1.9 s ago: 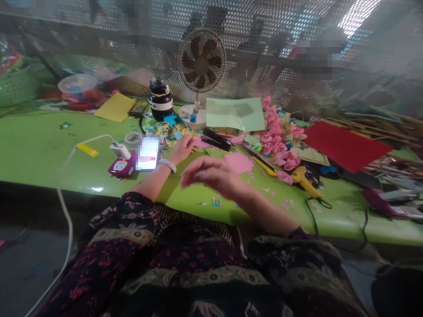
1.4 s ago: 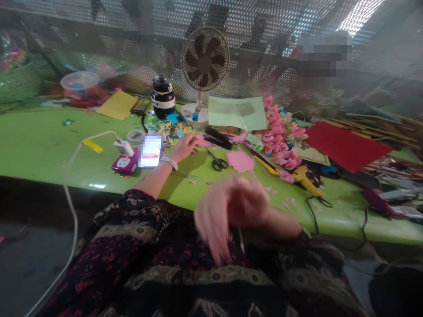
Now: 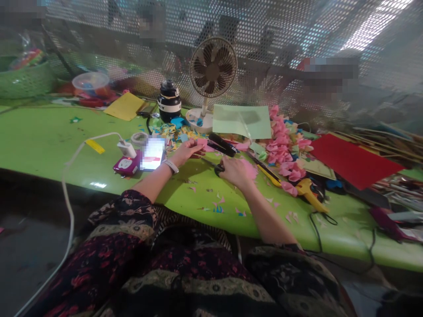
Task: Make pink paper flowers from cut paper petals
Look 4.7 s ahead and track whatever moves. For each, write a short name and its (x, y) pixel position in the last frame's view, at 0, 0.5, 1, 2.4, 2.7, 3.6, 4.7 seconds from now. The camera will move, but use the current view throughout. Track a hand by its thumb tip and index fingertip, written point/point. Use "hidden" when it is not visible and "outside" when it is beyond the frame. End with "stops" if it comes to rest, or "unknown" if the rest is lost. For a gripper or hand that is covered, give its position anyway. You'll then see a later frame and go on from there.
right hand: (224, 172)/(222, 166) (220, 175)/(220, 171) (220, 175)/(222, 176) (207, 160)/(216, 165) (207, 160)/(215, 165) (206, 159)/(216, 169) (205, 159)/(215, 169)

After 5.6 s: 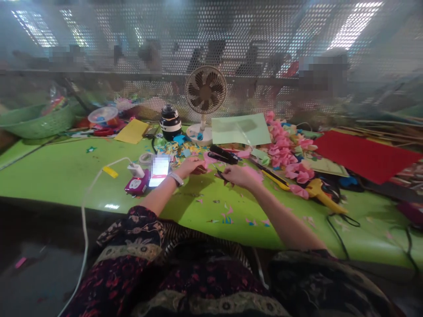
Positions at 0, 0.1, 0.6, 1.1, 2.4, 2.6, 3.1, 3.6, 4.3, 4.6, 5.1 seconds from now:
black-handled scissors: (221, 175) (223, 177) (223, 183) (220, 181) (222, 179) (223, 178) (218, 184) stops
pink paper petal piece: (205, 166) (205, 167) (206, 174) (204, 172) (203, 168) (203, 168) (206, 173) (205, 175) (205, 175) (205, 175) hidden
pink paper petal piece: hidden hidden hidden hidden hidden hidden hidden hidden (207, 158) (207, 157) (206, 169)
left hand: (207, 162)/(204, 166) (208, 165)/(204, 169) (210, 173)/(205, 176) (205, 173)/(205, 169) (203, 170)/(202, 164) (203, 171)/(201, 167) (205, 174)/(204, 173) (199, 168)/(198, 170) (199, 166)/(198, 169) (199, 165)/(199, 168) (206, 168)/(207, 169)
right hand: (213, 177)/(225, 182) (218, 179)/(227, 184) (222, 187)/(227, 185) (221, 185)/(227, 185) (223, 181)/(228, 180) (222, 182)/(227, 181) (238, 169)/(237, 171) (206, 160)/(208, 157) (209, 157)/(210, 158) (205, 156)/(210, 162) (208, 173)/(206, 172)

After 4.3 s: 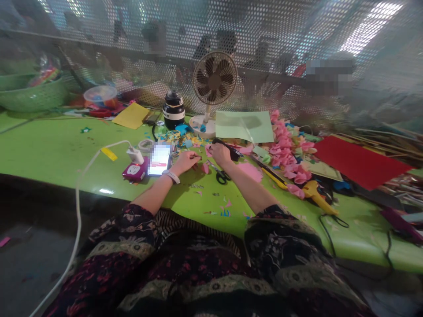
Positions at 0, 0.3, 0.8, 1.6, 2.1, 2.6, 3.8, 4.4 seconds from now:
pink paper petal piece: (208, 151) (208, 150) (208, 161) (210, 164) stops
left hand: (201, 158)/(200, 161) (201, 157)/(200, 160) (208, 160)/(210, 161) (211, 162)/(210, 164) (211, 161)/(209, 164) (210, 164)/(209, 165) (210, 162)/(206, 165) (212, 166)/(212, 166)
right hand: (211, 150)/(211, 152) (207, 148)/(211, 155) (210, 165)/(208, 164) (211, 161)/(214, 165) (211, 161)/(216, 166) (209, 164)/(214, 169) (212, 168)/(209, 161) (211, 163)/(212, 164)

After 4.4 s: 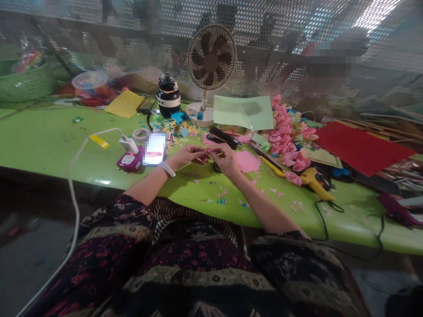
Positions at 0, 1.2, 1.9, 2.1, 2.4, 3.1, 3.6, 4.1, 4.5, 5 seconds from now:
black-handled scissors: (216, 166) (216, 166) (216, 166) (216, 166) (216, 162) (220, 155) (215, 156) stops
pink paper petal piece: (208, 151) (209, 154) (208, 154) (209, 154) (204, 150) (205, 142) stops
left hand: (209, 154)/(208, 154) (208, 155)/(210, 156) (212, 160)/(207, 164) (211, 157)/(208, 160) (207, 147)/(205, 151) (204, 143)/(202, 144) stops
right hand: (208, 151)/(208, 153) (208, 150)/(213, 153) (209, 151)/(213, 158) (208, 151)/(212, 158) (216, 163)/(222, 164) (222, 162)/(226, 162) (207, 161)/(219, 161) stops

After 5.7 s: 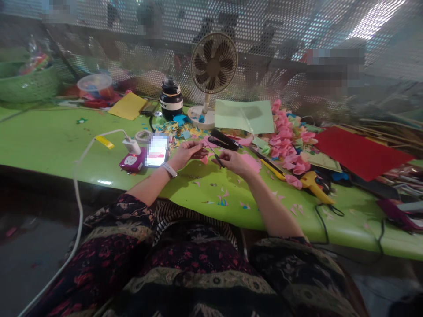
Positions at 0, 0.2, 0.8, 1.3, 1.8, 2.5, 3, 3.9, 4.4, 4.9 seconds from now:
pink paper petal piece: (205, 144) (205, 144) (205, 145) (204, 145) (203, 144) (202, 145) (204, 145) (197, 153) (208, 148) (209, 149)
left hand: (205, 145)/(204, 146) (204, 145)/(204, 146) (205, 146)/(204, 148) (204, 144)/(203, 145) (203, 143)/(201, 145) (199, 143)/(202, 142) (197, 147)/(202, 144) (201, 159)/(203, 156) (205, 149)/(202, 148) (206, 152)/(204, 144)
right hand: (210, 159)/(221, 162) (210, 158)/(221, 162) (211, 160)/(220, 163) (211, 159)/(221, 163) (212, 159)/(221, 163) (223, 157)/(227, 158) (222, 159)/(226, 158) (193, 173)/(190, 172) (212, 153)/(208, 152) (211, 155)/(208, 155)

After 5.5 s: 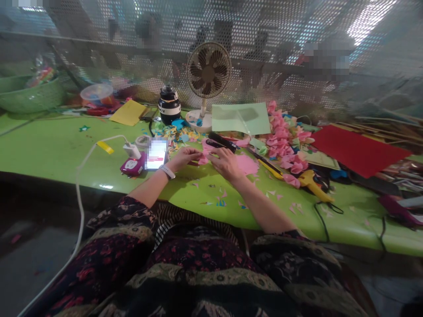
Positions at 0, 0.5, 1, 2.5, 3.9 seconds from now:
right hand: (212, 159)/(204, 157) (210, 159)/(203, 157) (205, 156)/(208, 160) (206, 154)/(210, 160) (219, 146)/(218, 138)

